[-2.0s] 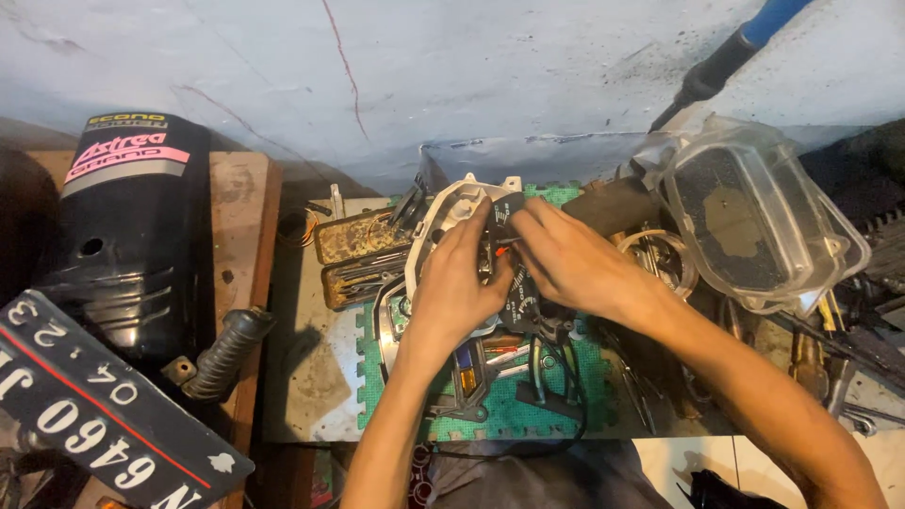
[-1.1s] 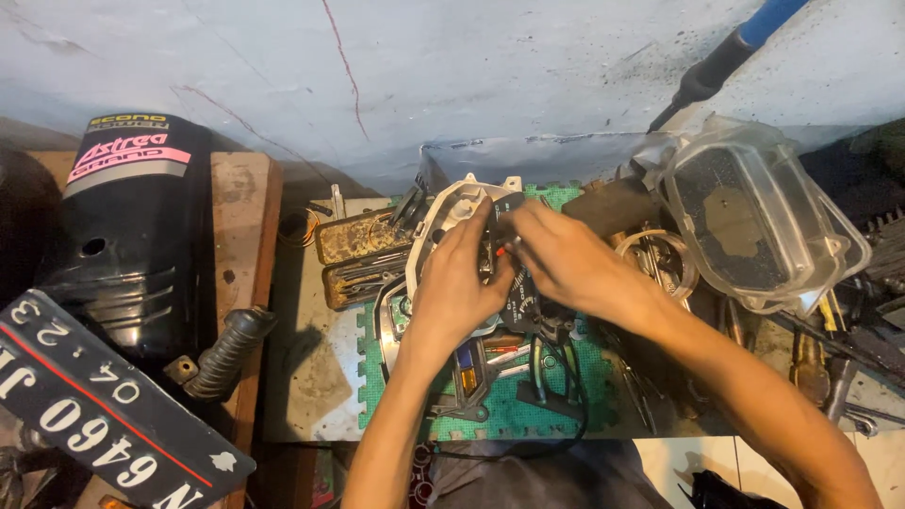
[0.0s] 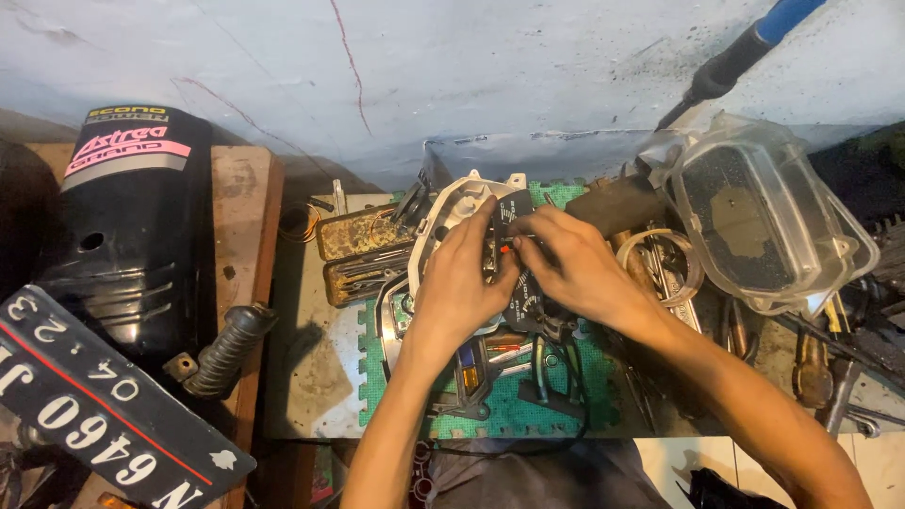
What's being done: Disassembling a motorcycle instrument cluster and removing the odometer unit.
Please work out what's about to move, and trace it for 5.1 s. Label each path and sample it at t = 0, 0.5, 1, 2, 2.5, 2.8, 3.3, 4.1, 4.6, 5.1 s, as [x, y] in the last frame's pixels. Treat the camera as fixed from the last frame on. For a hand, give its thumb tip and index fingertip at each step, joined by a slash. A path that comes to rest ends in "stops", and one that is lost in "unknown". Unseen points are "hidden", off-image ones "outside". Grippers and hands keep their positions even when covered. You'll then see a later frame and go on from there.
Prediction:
thin metal precision screwdriver: [513, 240] [515, 240] [517, 239] [514, 239] [524, 232] [522, 239] [531, 236] [523, 238] [518, 237] hidden
right hand: [521, 245]/[516, 226] [519, 251]/[519, 230] [519, 245]/[505, 206] [520, 249]/[506, 212] [528, 242]/[514, 208] [512, 244]/[525, 232] [515, 240]/[512, 228] [509, 239]/[523, 236] [512, 241]/[525, 235] [523, 249]/[518, 228]

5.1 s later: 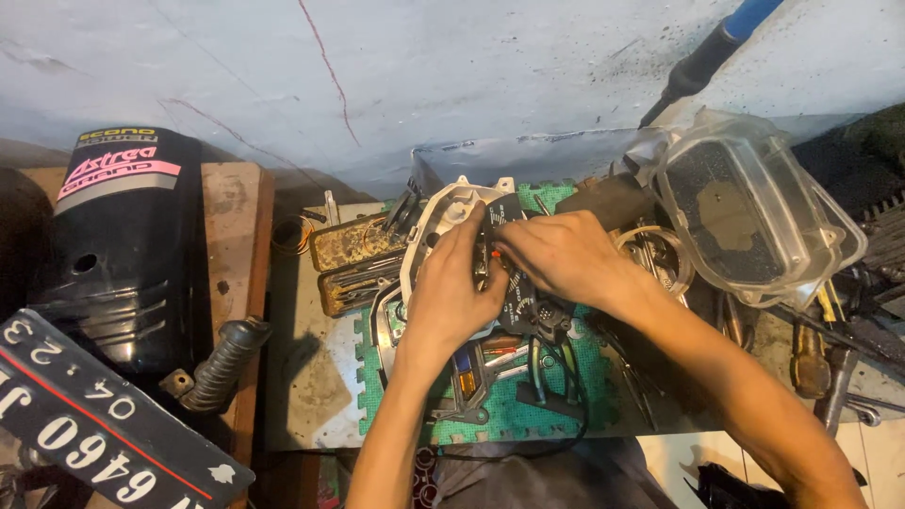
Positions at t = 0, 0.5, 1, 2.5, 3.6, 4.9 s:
orange speedometer needle: [496, 254] [498, 254] [494, 254] [497, 254] [495, 256] [474, 255]
thin metal precision screwdriver: hidden hidden hidden hidden [610, 187] [571, 249]
left hand: [495, 263]/[477, 201] [499, 263]/[479, 201] [497, 263]/[477, 201] [499, 266]/[479, 201] [494, 264]/[474, 202] [481, 252]/[457, 206]
right hand: [509, 253]/[503, 233] [509, 256]/[501, 238] [500, 246]/[516, 242] [507, 253]/[501, 236] [584, 186]/[587, 171] [580, 293]/[574, 272]

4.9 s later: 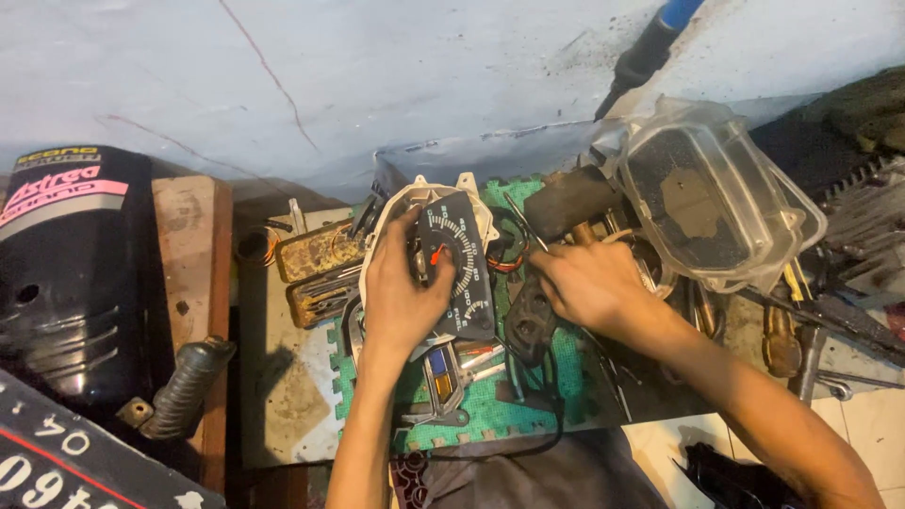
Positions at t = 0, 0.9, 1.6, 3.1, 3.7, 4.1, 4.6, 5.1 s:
black speedometer dial face: [457, 264] [459, 265] [462, 262] [464, 254] [449, 249] [454, 244] [445, 237] [451, 235]
orange speedometer needle: [437, 256] [439, 257] [443, 254] [451, 254] [455, 265] [464, 261] stops
metal odometer unit with number wheels: [419, 262] [421, 265] [424, 260] [429, 264] [428, 281] [442, 280] stops
left hand: [444, 252]/[417, 207] [449, 255]/[419, 207] [453, 254]/[422, 203] [441, 287]/[428, 219] [459, 292]/[421, 241] [459, 296]/[436, 251] [457, 289]/[441, 244] [460, 292]/[445, 246]
right hand: [550, 285]/[544, 264] [527, 280]/[534, 269] [528, 283]/[533, 260] [449, 328]/[490, 261] [482, 274]/[478, 249] [473, 273]/[478, 257] [464, 280]/[462, 254] [466, 278]/[471, 262]

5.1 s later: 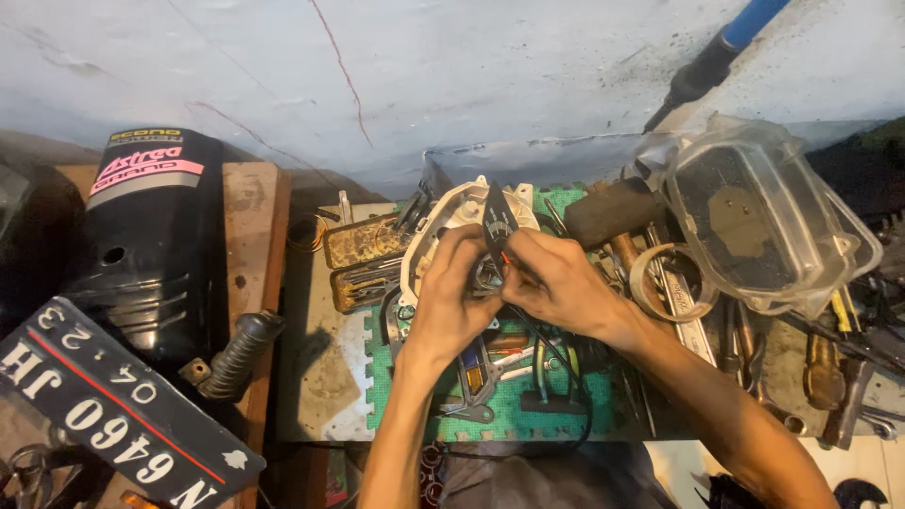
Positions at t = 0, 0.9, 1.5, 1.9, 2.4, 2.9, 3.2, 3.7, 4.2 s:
black speedometer dial face: [499, 233] [462, 254] [449, 263] [456, 262] [457, 255] [454, 252] [462, 256] stops
orange speedometer needle: [505, 257] [460, 272] [444, 292] [454, 288] [456, 281] [452, 279] [461, 283] [473, 282] [473, 280]
metal odometer unit with number wheels: [485, 274] [457, 295] [448, 308] [453, 306] [456, 298] [455, 299] [461, 302] hidden hidden
green and black cutting pliers: [554, 362] [554, 362] [554, 362] [561, 359] [559, 349] [580, 370] [580, 363] [556, 352] [609, 326]
left hand: [501, 289]/[493, 243] [500, 287]/[483, 263] [491, 289]/[471, 273] [499, 285]/[477, 270] [500, 278]/[477, 260] [496, 276]/[468, 256] [507, 280]/[484, 261] stops
right hand: [508, 276]/[515, 261] [558, 334]/[535, 299] [534, 415]/[543, 372] [545, 388]/[555, 347] [578, 398]/[577, 365] [599, 422]/[578, 400] [614, 440]/[589, 380] [594, 414]/[584, 366] [651, 382]/[615, 358]

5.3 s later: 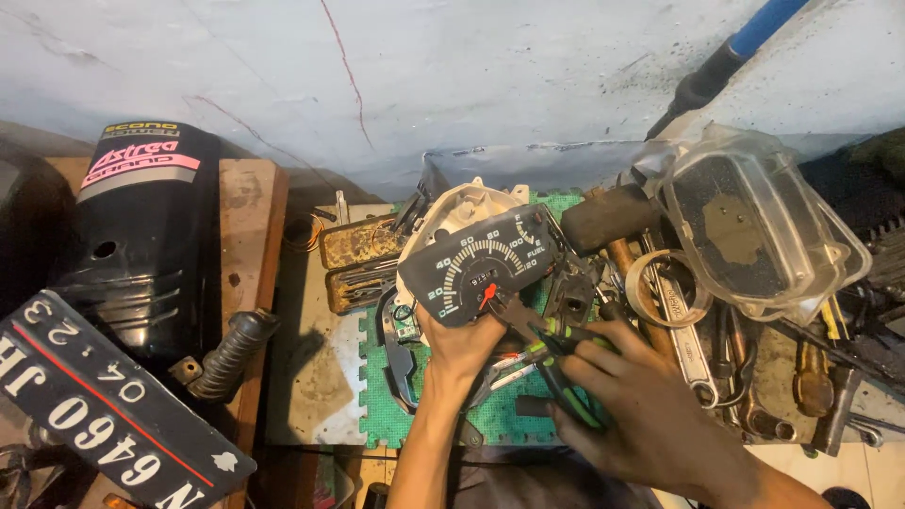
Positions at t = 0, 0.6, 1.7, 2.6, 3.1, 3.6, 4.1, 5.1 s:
black speedometer dial face: [478, 264] [482, 272] [501, 275] [504, 270] [503, 266] [501, 263] [497, 250] [514, 268]
orange speedometer needle: [488, 294] [486, 300] [501, 304] [502, 290] [501, 282] [498, 279] [503, 267] [558, 272]
metal odometer unit with number wheels: hidden hidden hidden hidden hidden hidden [489, 291] [471, 300]
green and black cutting pliers: [550, 348] [563, 330] [572, 329] [557, 330] [560, 353] [555, 340] [556, 336] [609, 334]
left hand: [510, 294]/[497, 272] [507, 298]/[500, 276] [517, 310]/[520, 290] [517, 299]/[514, 278] [510, 299]/[511, 274] [507, 298]/[510, 273] [510, 292]/[507, 262] [499, 290]/[497, 288]
right hand: [560, 418]/[565, 373] [589, 400]/[586, 351] [594, 387]/[595, 349] [573, 393]/[586, 361] [554, 390]/[517, 282] [561, 390]/[507, 276] [561, 380]/[513, 270] [678, 392]/[551, 279]

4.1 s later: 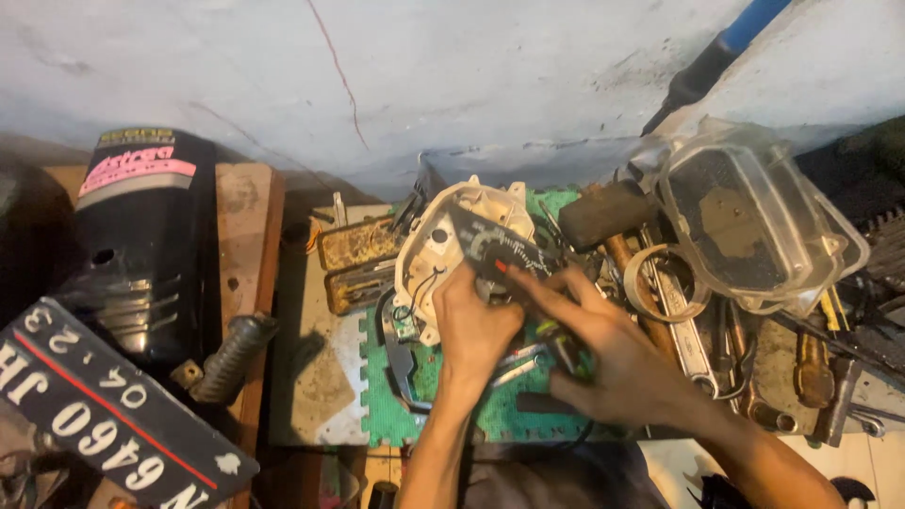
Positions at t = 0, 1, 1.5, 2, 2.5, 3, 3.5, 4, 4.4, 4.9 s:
black speedometer dial face: [496, 249] [514, 266] [522, 264] [518, 261] [478, 253] [472, 257] [449, 253] [440, 256] [407, 320] [543, 444]
orange speedometer needle: [502, 266] [556, 271] [744, 222] [736, 193] stops
metal odometer unit with number wheels: [489, 290] [471, 298] [478, 304] [475, 303] [463, 318] [454, 325] [475, 324] [506, 328] [565, 293] [553, 310]
green and black cutting pliers: [556, 334] [609, 331] [787, 281] [792, 266] [599, 344] [567, 326] [572, 291] [572, 291] hidden hidden
left hand: [510, 291]/[507, 260] [499, 289]/[497, 286] [509, 289]/[507, 284] [506, 287]/[502, 283] [460, 284]/[458, 273] [442, 290]/[445, 274] [439, 293]/[448, 281] [435, 299]/[453, 280] [393, 316]/[403, 288] [532, 338]/[520, 289]
right hand: [561, 378]/[512, 269] [677, 389]/[550, 277] [766, 316]/[772, 208] [792, 315]/[784, 211] [588, 404]/[588, 310] [542, 337]/[564, 287] [517, 363]/[525, 318] [514, 358]/[534, 297] [607, 275]/[541, 279] [591, 275]/[543, 302]

